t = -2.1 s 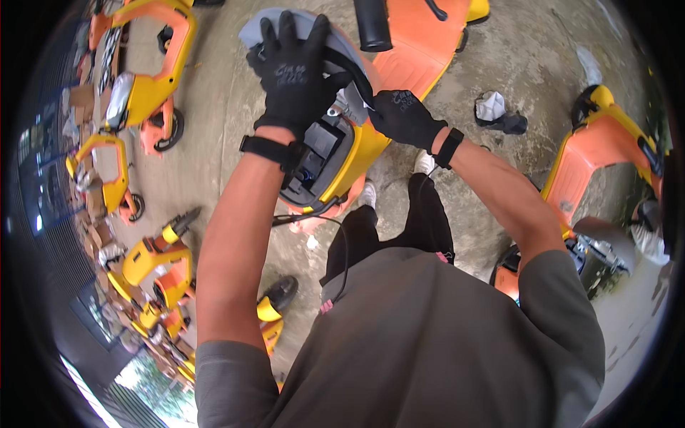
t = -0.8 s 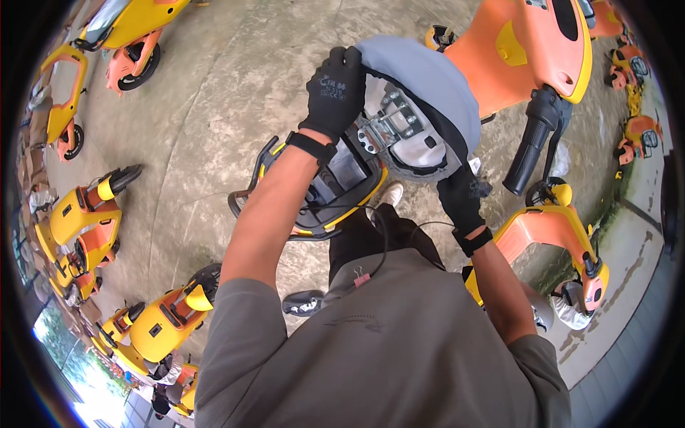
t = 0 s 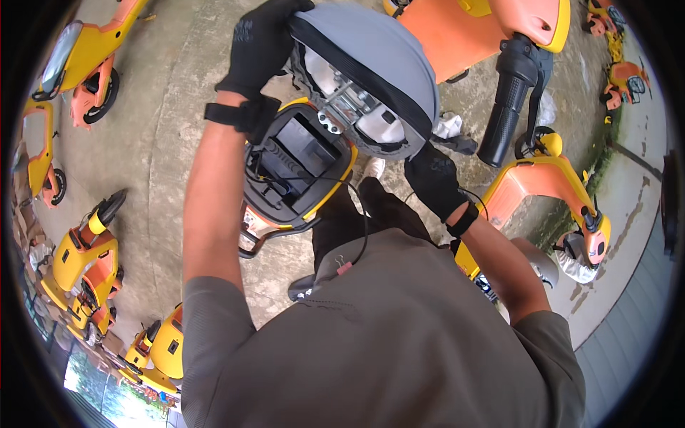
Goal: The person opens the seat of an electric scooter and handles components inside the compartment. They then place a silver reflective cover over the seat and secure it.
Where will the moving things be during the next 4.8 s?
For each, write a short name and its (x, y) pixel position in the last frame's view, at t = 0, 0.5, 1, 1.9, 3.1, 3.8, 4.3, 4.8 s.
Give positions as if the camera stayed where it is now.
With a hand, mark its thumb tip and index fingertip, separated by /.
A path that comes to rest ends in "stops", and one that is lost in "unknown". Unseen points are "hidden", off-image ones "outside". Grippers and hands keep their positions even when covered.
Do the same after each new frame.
silver and gray reflective seat cover: (375, 53) (371, 58) (374, 55) (383, 65) (381, 52) (373, 57) (377, 56) (356, 76)
hinged scooter seat: (359, 91) (357, 94) (350, 80) (351, 80) (362, 79) (354, 84) (358, 80) (346, 92)
left hand: (283, 23)/(311, 3) (296, 54)/(285, 29) (412, 131)/(389, 126) (409, 131)/(397, 125) (392, 119)/(386, 109) (388, 114)/(383, 121) (381, 78)/(373, 103) (332, 117)/(333, 117)
right hand: (410, 158)/(413, 156) (401, 159)/(407, 148) (407, 135)/(414, 127) (394, 149)/(402, 149) (408, 140)/(415, 136) (404, 147)/(414, 154) (395, 142)/(404, 146) (381, 152)/(395, 147)

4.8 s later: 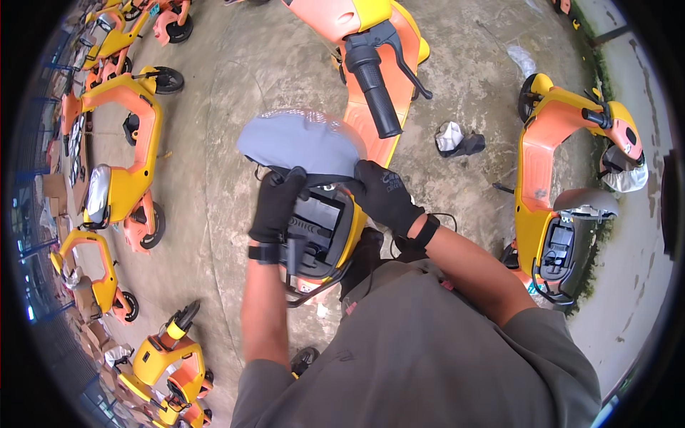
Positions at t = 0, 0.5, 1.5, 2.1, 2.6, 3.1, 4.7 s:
silver and gray reflective seat cover: (302, 141) (307, 132) (308, 151) (290, 139) (318, 87) (317, 120) (328, 87)
hinged scooter seat: (302, 155) (306, 147) (300, 163) (290, 150) (327, 129) (318, 145) (338, 131)
left hand: (301, 176)/(304, 176) (298, 162)/(299, 167) (344, 189)/(332, 193) (304, 265)/(289, 255) (304, 275)/(295, 263) (300, 287)/(292, 275) (283, 277)/(277, 271)
right hand: (351, 183)/(361, 175) (385, 186)/(374, 189) (356, 169)/(350, 176) (356, 163)/(352, 168) (367, 171)/(376, 141) (360, 180)/(371, 146) (390, 182)/(405, 167)

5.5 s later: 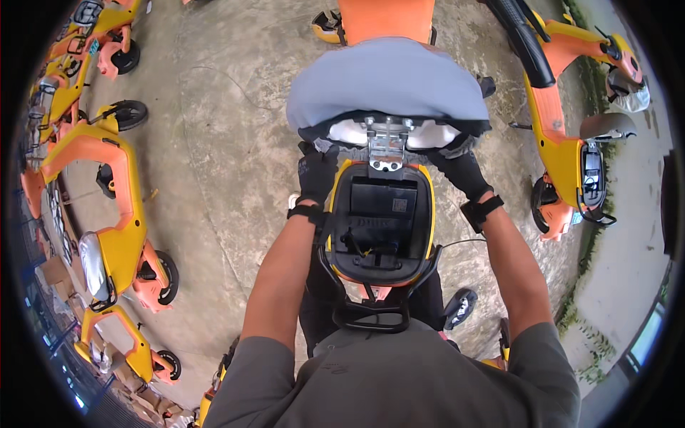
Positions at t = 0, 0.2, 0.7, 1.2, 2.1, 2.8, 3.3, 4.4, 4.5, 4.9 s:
silver and gray reflective seat cover: (387, 83) (377, 86) (383, 96) (382, 95) (408, 71) (441, 51) (444, 57) (407, 94) (406, 92) (420, 94)
hinged scooter seat: (387, 112) (379, 118) (385, 122) (384, 125) (433, 119) (448, 104) (445, 111) (392, 120) (392, 118) (438, 124)
left hand: (332, 150)/(325, 157) (328, 161)/(322, 157) (345, 157)/(336, 165) (322, 175)/(322, 170) (313, 148)/(316, 136) (340, 133)/(344, 123) (337, 134)/(338, 127) (375, 121)/(404, 50) (384, 122)/(408, 53) (395, 105)/(426, 48)
right hand: (426, 149)/(431, 143) (424, 157)/(426, 155) (423, 158)/(426, 145) (425, 158)/(427, 150) (475, 153)/(469, 136) (490, 144)/(485, 121) (483, 159)/(481, 140) (424, 155)/(428, 136) (433, 158)/(439, 136) (446, 146)/(455, 127)

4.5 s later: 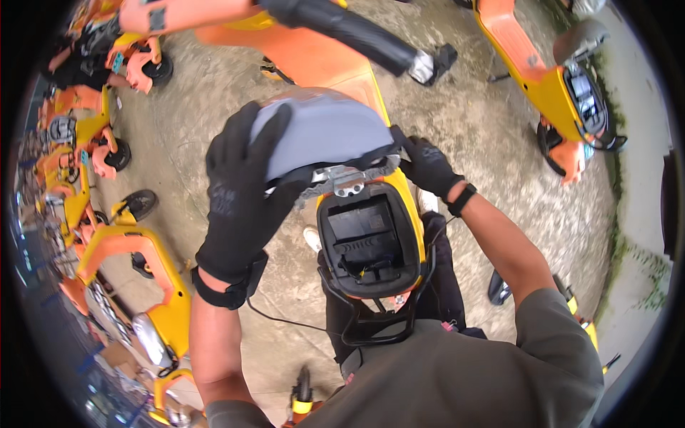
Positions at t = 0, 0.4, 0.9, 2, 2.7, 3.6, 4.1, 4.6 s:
silver and gray reflective seat cover: (321, 131) (336, 128) (332, 128) (343, 141) (344, 229) (361, 231) (346, 225) (345, 227)
hinged scooter seat: (326, 155) (343, 156) (334, 156) (348, 154) (341, 228) stops
left hand: (300, 175)/(286, 112) (305, 156)/(301, 95) (315, 159)/(312, 92) (303, 158)/(323, 98) (349, 325)/(304, 291) (323, 189)/(322, 185) (320, 188)/(320, 193) (313, 189)/(313, 188)
right hand: (404, 161)/(403, 137) (384, 160)/(386, 138) (397, 165)/(393, 157) (401, 171)/(391, 159) (435, 192)/(425, 205) (457, 136)/(454, 128) unknown

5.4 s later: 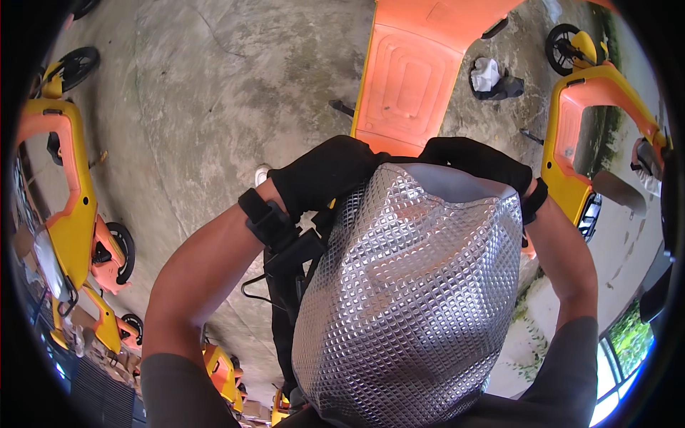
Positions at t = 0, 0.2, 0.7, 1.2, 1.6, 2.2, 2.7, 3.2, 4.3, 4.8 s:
silver and gray reflective seat cover: (407, 289) (409, 290) (404, 292) (393, 292) (387, 281) (387, 271) (391, 269) (391, 269) (383, 270) (385, 266)
left hand: (379, 170)/(378, 170) (381, 176)/(380, 176) (373, 171)/(361, 170) (354, 183)/(364, 180) (357, 180)/(358, 188) (348, 183)/(347, 191) (342, 180)/(336, 189) (339, 182)/(331, 190) (344, 178)/(338, 190) (352, 173)/(343, 186)
right hand: (436, 183)/(418, 173) (440, 161)/(424, 159) (436, 148)/(425, 158) (415, 170)/(407, 175) (406, 181)/(409, 184) (407, 172)/(408, 179) (458, 226)/(456, 225) (448, 232)/(454, 232) (448, 193)/(445, 207) (454, 186)/(447, 200)

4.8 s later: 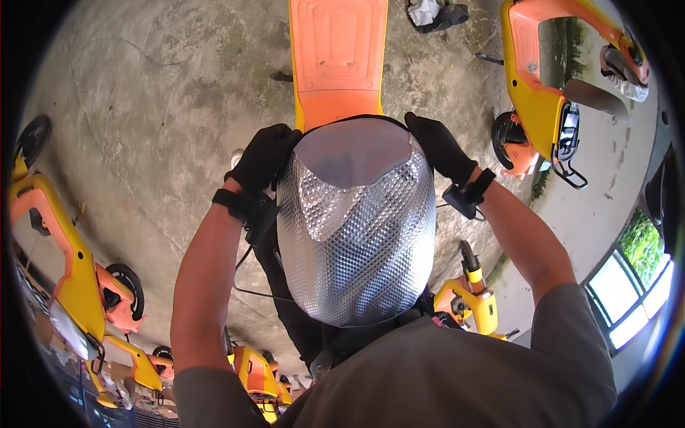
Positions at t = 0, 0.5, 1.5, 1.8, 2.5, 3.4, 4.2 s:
left hand: (297, 137)/(292, 152) (294, 144)/(298, 155) (306, 140)/(300, 155) (306, 159)/(302, 165) (305, 144)/(300, 158) (280, 174)/(284, 175) (262, 182)/(275, 189)
right hand: (406, 121)/(404, 137) (364, 123)/(366, 128) (351, 131)/(365, 135) (354, 124)/(359, 125) (334, 129)/(349, 132) (411, 126)/(403, 139) (417, 144)/(412, 164)

